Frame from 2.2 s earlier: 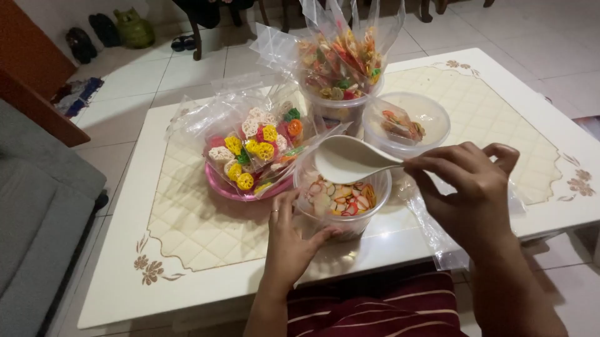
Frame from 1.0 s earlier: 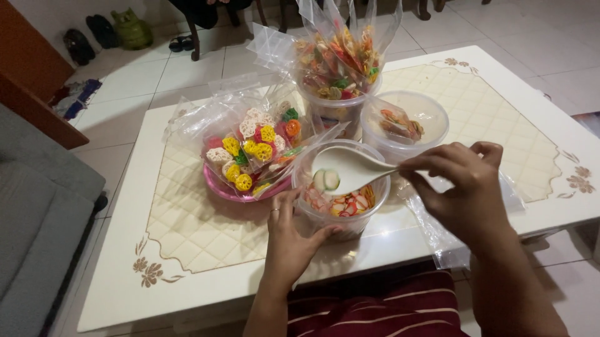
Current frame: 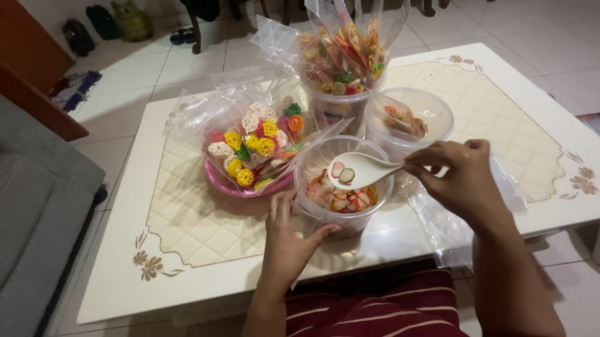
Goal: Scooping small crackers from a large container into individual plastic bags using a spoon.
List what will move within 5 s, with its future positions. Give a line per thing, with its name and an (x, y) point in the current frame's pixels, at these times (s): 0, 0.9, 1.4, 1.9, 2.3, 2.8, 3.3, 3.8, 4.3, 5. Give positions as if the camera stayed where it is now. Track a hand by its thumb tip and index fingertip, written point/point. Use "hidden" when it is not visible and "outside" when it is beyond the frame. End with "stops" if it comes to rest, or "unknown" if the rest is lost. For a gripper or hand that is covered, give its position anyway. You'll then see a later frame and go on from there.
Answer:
white plastic spoon: (367, 170) (349, 185) (357, 182) stops
small clear plastic bag with crackers: (307, 213) (301, 230) (323, 246) (362, 205) (348, 203) (343, 213) (340, 218) (346, 222) (346, 225) (306, 248)
left hand: (336, 228)/(298, 189) (320, 236)/(307, 192) (282, 252)/(331, 186) (367, 228)/(358, 203) (355, 224)/(349, 213) (350, 225)/(349, 215) (344, 223)/(346, 205) (350, 226)/(351, 217) (349, 232)/(347, 216) (285, 271)/(307, 191)
right hand: (405, 171)/(406, 165) (373, 197)/(371, 178) (346, 283)/(332, 250) (369, 227)/(367, 219) (367, 226)/(358, 213) (360, 234)/(356, 223) (355, 236)/(354, 230) (360, 230)/(361, 228) (360, 232)/(362, 232) (378, 221)/(373, 211)

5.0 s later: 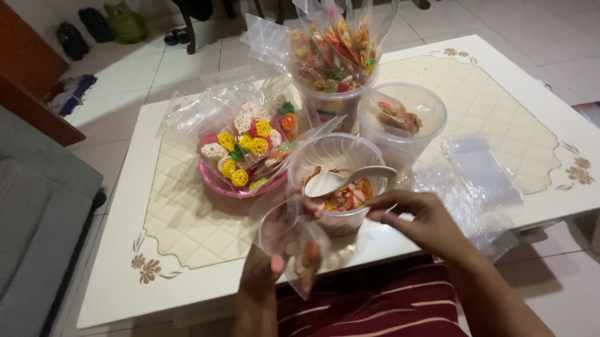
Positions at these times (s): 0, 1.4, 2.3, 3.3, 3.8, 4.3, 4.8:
white plastic spoon: (344, 180) (354, 171) (345, 175) (345, 161) (347, 181) (340, 172) (335, 170)
small clear plastic bag with crackers: (298, 245) (290, 229) (294, 232) (294, 221) (278, 230) (301, 229) (300, 231)
left hand: (276, 269)/(298, 189) (311, 245)/(294, 192) (326, 238)/(296, 189) (327, 227)/(291, 183) (293, 244)/(281, 190) (330, 233)/(303, 188) (325, 228)/(303, 187)
right hand: (371, 217)/(367, 207) (397, 175)/(394, 168) (365, 172)/(360, 170) (390, 166)/(389, 167) (382, 178)/(380, 171) (404, 176)/(406, 172) (404, 177)/(403, 179)

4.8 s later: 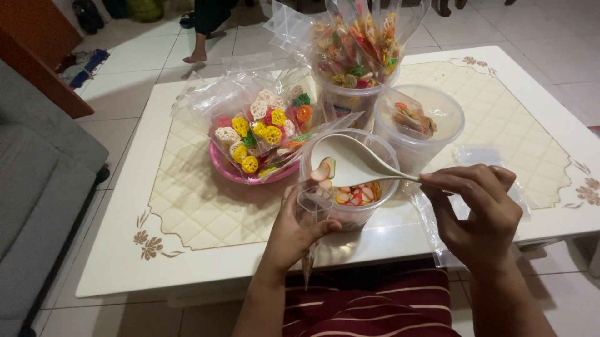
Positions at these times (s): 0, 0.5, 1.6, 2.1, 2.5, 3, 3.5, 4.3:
white plastic spoon: (358, 165) (366, 165) (367, 181) stops
small clear plastic bag with crackers: (312, 223) (306, 222) (346, 209) (340, 211) (341, 223) (345, 221) (346, 225) (348, 231)
left hand: (339, 222)/(318, 179) (332, 235)/(309, 179) (351, 229)/(342, 214) (350, 243)/(353, 221) (351, 252)/(354, 235) (355, 241)/(350, 214) (353, 236)/(354, 219) (348, 238)/(355, 228)
right hand: (427, 178)/(426, 180) (409, 172)/(402, 169) (359, 233)/(354, 232) (359, 235)/(356, 234) (358, 245)/(368, 247) (363, 243)/(352, 228) (365, 242)/(366, 249) (361, 244)/(355, 241)

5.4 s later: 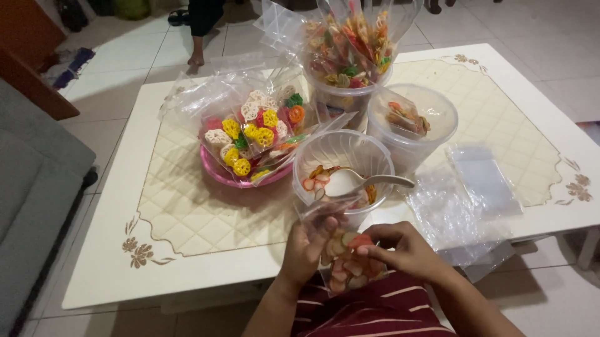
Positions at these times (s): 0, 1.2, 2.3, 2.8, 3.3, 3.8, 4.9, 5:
small clear plastic bag with crackers: (347, 251) (360, 275) (362, 260) (361, 255) (360, 254) (476, 151) (426, 112) (426, 112)
left hand: (334, 221)/(343, 211) (355, 238)/(357, 242) (356, 247)/(356, 247) (355, 252)/(355, 247) (347, 242)/(343, 252) (279, 206)/(287, 214) (292, 211)/(293, 221) (292, 211)/(291, 222)
right hand: (357, 250)/(355, 250) (367, 233)/(367, 235) (365, 240)/(365, 237) (363, 246)/(358, 242) (362, 249)/(357, 242) (573, 117)/(545, 110) (498, 183)/(504, 180) (485, 184)/(508, 182)

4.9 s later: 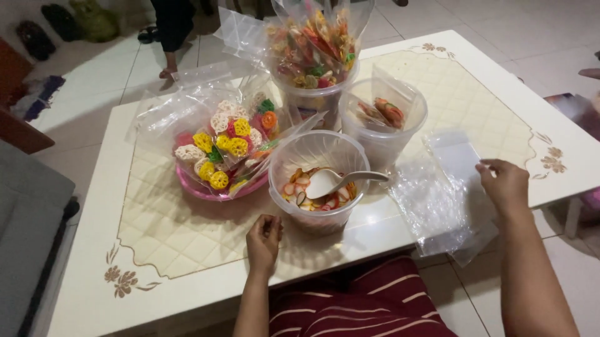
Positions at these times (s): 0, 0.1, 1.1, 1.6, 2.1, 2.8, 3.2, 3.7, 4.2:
small clear plastic bag: (461, 168) (460, 167) (433, 231) (361, 273) (355, 258) (357, 262) (359, 284) (348, 257) (344, 254)
left hand: (277, 216)/(279, 226) (277, 216)/(278, 228) (240, 215)/(243, 216) (324, 266)/(323, 273) (365, 257)/(348, 266) (341, 260)/(335, 267) (365, 316)/(348, 242) (326, 262)/(327, 256) (325, 254)/(323, 245)
right hand: (476, 164)/(482, 160) (465, 166)/(487, 162) (456, 216)/(445, 214) (384, 259)/(377, 263) (356, 261)/(359, 259) (363, 255)/(363, 244) (364, 280)/(360, 267) (367, 246)/(372, 238) (362, 258)/(351, 252)

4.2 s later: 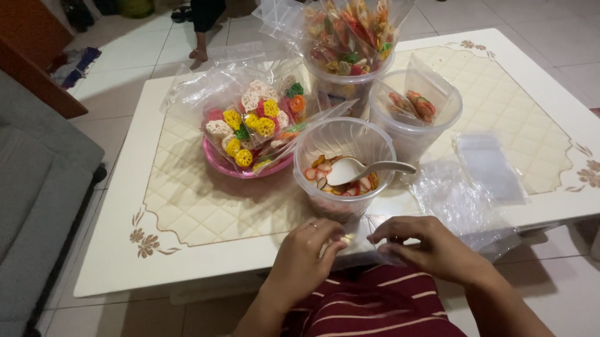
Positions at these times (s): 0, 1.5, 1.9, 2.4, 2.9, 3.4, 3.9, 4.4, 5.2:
white plastic spoon: (365, 169) (365, 169) (365, 169) (364, 172) (345, 168) (366, 159) (377, 156) (379, 153) (361, 154)
small clear plastic bag: (362, 245) (318, 238) (319, 237) (297, 231) (298, 228) (306, 232) (319, 230) stops
left hand: (343, 242)/(342, 234) (364, 240)/(362, 229) (348, 242)/(354, 244) (325, 234)/(277, 208) (324, 236)/(278, 204) (333, 234)/(295, 203) (342, 228)/(307, 199) (343, 227)/(303, 197) (341, 224)/(301, 195)
right hand: (380, 251)/(370, 243) (372, 242)/(365, 237) (367, 264)/(358, 265) (391, 175)/(389, 150) (373, 150)/(364, 155) (410, 157)/(409, 150) (427, 163)/(428, 152) (432, 160)/(433, 149) (423, 164)/(425, 164)

